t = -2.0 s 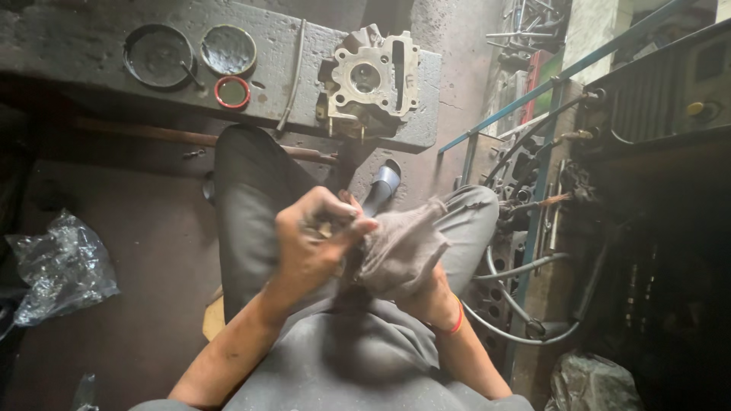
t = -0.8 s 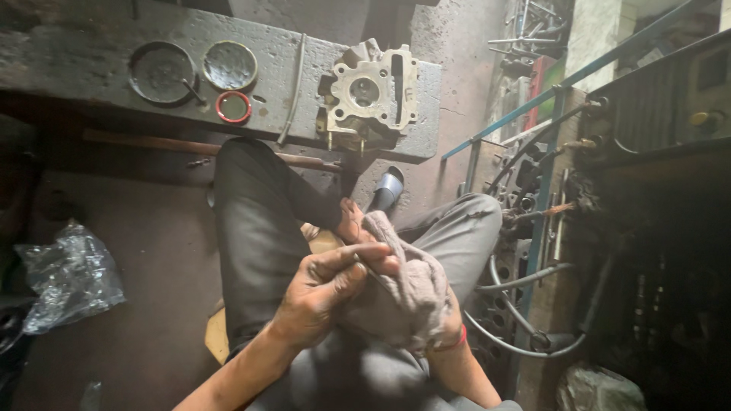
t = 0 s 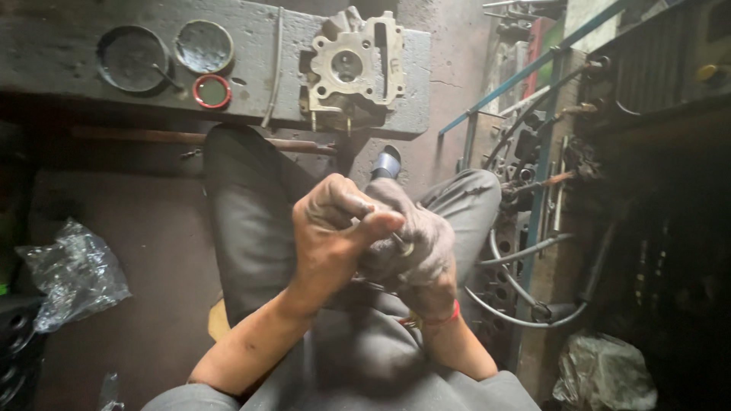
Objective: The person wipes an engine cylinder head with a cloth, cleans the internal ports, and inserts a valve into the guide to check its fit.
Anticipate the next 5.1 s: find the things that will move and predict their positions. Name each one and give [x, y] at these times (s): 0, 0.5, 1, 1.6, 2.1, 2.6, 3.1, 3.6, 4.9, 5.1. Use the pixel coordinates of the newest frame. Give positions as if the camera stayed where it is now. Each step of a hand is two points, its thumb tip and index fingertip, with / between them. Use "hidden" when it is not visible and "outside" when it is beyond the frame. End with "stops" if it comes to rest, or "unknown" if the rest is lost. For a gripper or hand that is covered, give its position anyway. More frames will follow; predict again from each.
light gray cloth: [413, 242] [402, 238] [419, 230] [374, 215] [383, 210] [381, 235] [382, 246] [464, 198] [361, 134] [456, 109]
small engine valve: [399, 237] [403, 221] [400, 221] [372, 174] [309, 131] [259, 97] stops
aluminum cylinder head: [352, 71] [352, 71] [352, 71] [352, 71] [352, 71] [352, 71] [352, 71] [352, 71] [383, 80] [375, 82]
left hand: [390, 214]/[365, 214] [391, 200]/[394, 185] [413, 205]/[400, 192] [346, 168]/[337, 157] [275, 64]/[268, 52] [361, 196]/[370, 180] [375, 211]/[377, 204] [406, 263]/[430, 248] [380, 43]/[369, 37] [381, 42]/[369, 35]
right hand: [383, 234]/[376, 205] [436, 237]/[374, 185] [440, 232]/[382, 179] [403, 226]/[377, 193] [391, 213]/[383, 197] [387, 240]/[368, 227] [395, 270]/[385, 231] [450, 227]/[473, 183] [361, 110]/[354, 95] [382, 115]/[380, 101]

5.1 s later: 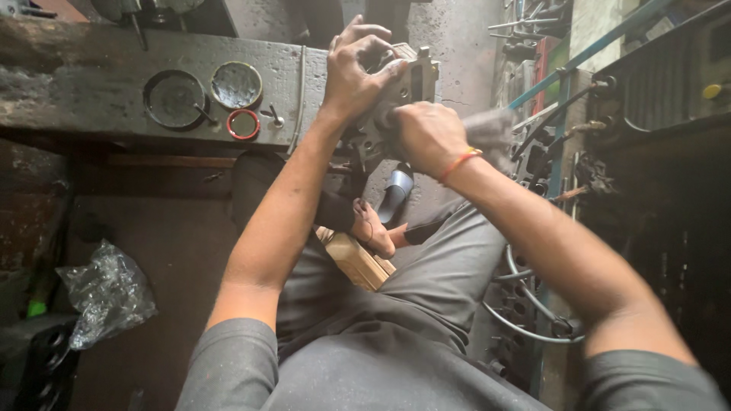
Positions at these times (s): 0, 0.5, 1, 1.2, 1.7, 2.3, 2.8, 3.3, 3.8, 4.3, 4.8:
light gray cloth: [482, 128] [390, 201] [475, 160] [378, 167] [411, 117] [432, 129] [386, 166] [383, 156] [400, 227] [417, 246] [444, 276]
aluminum cylinder head: [392, 100] [398, 111] [400, 106] [400, 110] [384, 105] [392, 117] [388, 88] [390, 99] [390, 123] stops
left hand: [404, 65]/[391, 59] [406, 74]/[392, 65] [407, 76]/[393, 65] [406, 79]/[393, 68] [385, 61]/[387, 60] [386, 65]/[388, 70] [382, 53]/[381, 55] [383, 64]/[379, 61] [394, 70]/[383, 56] [392, 244]/[395, 232] [400, 255]/[395, 241]
right hand: [405, 137]/[403, 122] [385, 149]/[384, 132] [400, 147]/[400, 145] [398, 147]/[387, 137] [365, 149]/[374, 131] [450, 176]/[429, 152] [383, 112]/[383, 104] [387, 140]/[383, 144] [424, 244]/[415, 233] [453, 241]/[443, 230] [482, 258]/[475, 220]

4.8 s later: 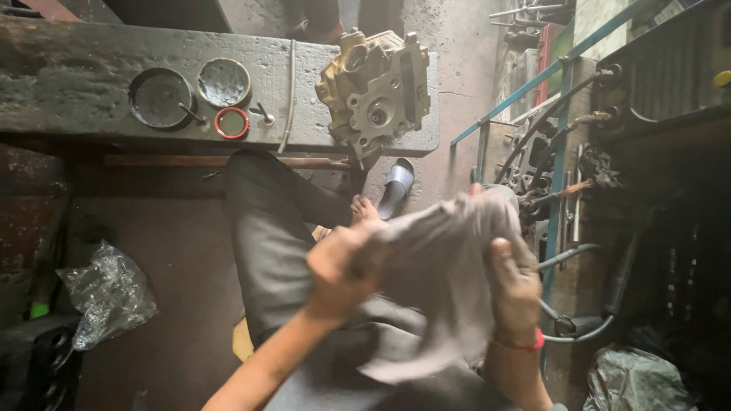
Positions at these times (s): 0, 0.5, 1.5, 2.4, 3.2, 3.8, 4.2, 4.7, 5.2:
light gray cloth: [440, 268] [392, 198] [396, 148] [481, 136] [471, 62] [358, 183] [450, 111] [403, 197] [375, 167]
aluminum cylinder head: [377, 94] [384, 90] [374, 102] [369, 103] [369, 100] [372, 96] [376, 90] [370, 106] [355, 81]
left hand: [390, 245]/[383, 230] [372, 38]/[368, 29] [379, 46]/[372, 46] [379, 46]/[370, 47] [375, 48]/[370, 49] [374, 50]/[366, 49] [374, 49]/[367, 48] [371, 62]/[367, 38] [334, 16]/[342, 5]
right hand: [482, 247]/[474, 204] [396, 122]/[366, 127] [398, 158]/[395, 147] [399, 140]/[395, 137] [389, 132]/[390, 126] [363, 140]/[369, 117] [372, 126]/[380, 123] [447, 149]/[423, 140] [397, 97]/[397, 90]

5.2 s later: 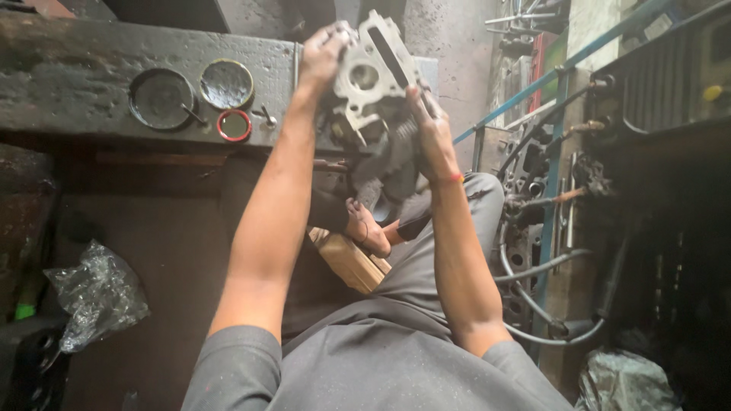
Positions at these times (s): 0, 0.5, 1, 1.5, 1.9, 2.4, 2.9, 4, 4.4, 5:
light gray cloth: [388, 166] [480, 207] [612, 270] [603, 274] [597, 277] stops
aluminum cylinder head: [372, 82] [372, 97] [372, 97] [372, 97] [372, 97] [372, 97] [372, 97] [343, 83] [347, 87] [349, 85]
dirty brownish rag: hidden hidden hidden [656, 189] [533, 224] [473, 227] [431, 241] [374, 65] [417, 126] [400, 14]
left hand: [355, 19]/[361, 8] [464, 226]/[450, 176] [415, 326]/[424, 311] [393, 315]/[408, 279] [498, 221]/[508, 189] [463, 220]/[467, 208] [410, 210]/[404, 204] [384, 148]/[315, 71] [386, 143]/[324, 69] [378, 145]/[314, 67]
right hand: [412, 99]/[409, 92] [513, 194]/[514, 167] [629, 261]/[654, 260] [704, 204]/[696, 198] [573, 200]/[577, 196] [460, 229]/[466, 196] [454, 229]/[449, 203] [344, 93]/[358, 90] [383, 108]/[396, 114] [406, 49]/[391, 55]

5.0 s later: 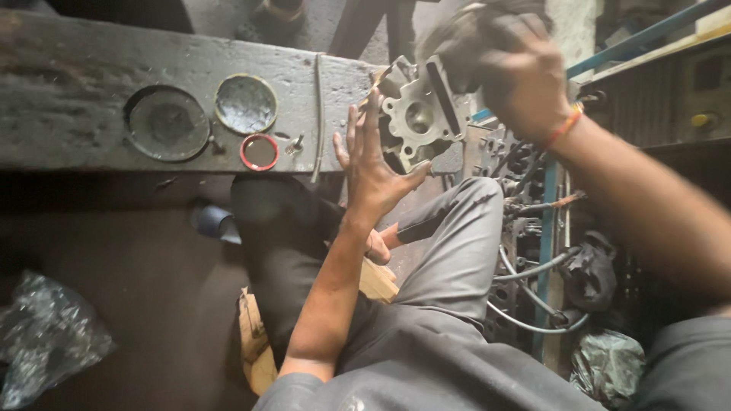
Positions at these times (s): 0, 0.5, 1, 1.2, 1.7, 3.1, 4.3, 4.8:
aluminum cylinder head: [417, 116] [419, 119] [422, 119] [418, 118] [425, 117] [449, 128] [419, 112] [420, 113]
dirty brownish rag: [471, 46] [435, 70] [493, 129] [445, 76] [451, 157] [467, 262] [506, 72] [452, 130]
left hand: [430, 171]/[372, 94] [425, 169]/[348, 91] [422, 169]/[360, 91] [423, 164]/[373, 92] [426, 168]/[373, 98] [494, 278]/[487, 265] [431, 181]/[384, 135] [433, 160]/[373, 109]
right hand: [473, 80]/[456, 85] [421, 87]/[410, 79] [496, 116]/[495, 103] [411, 94]/[440, 48] [462, 128]/[459, 101] [474, 305]/[460, 270] [467, 116]/[438, 106] [430, 135]/[423, 143]

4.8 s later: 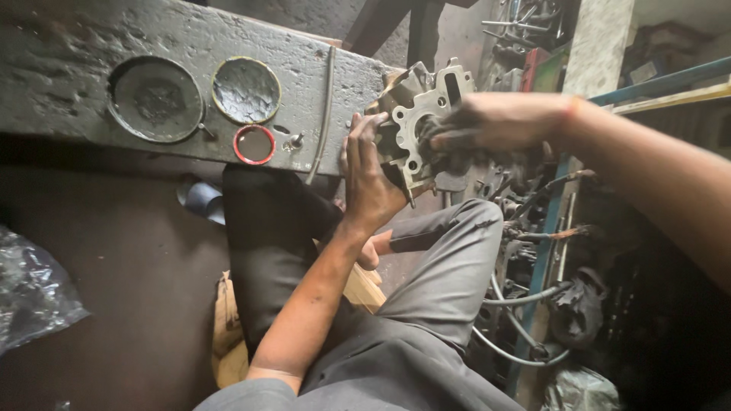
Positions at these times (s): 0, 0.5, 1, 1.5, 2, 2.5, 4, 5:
aluminum cylinder head: [425, 128] [429, 139] [470, 372] outside outside outside outside outside
dirty brownish rag: [457, 151] [507, 72] [483, 261] [460, 325] [440, 340] [431, 342] [459, 355] [445, 345]
left hand: [433, 177]/[376, 114] [435, 183]/[381, 118] outside/[408, 305] outside outside outside outside/[372, 401] outside
right hand: [433, 153]/[424, 159] [506, 94]/[493, 85] [514, 283]/[494, 246] [481, 372]/[454, 323] [495, 406]/[466, 351] [488, 404]/[457, 347] [487, 390]/[456, 354] [478, 380]/[437, 341]

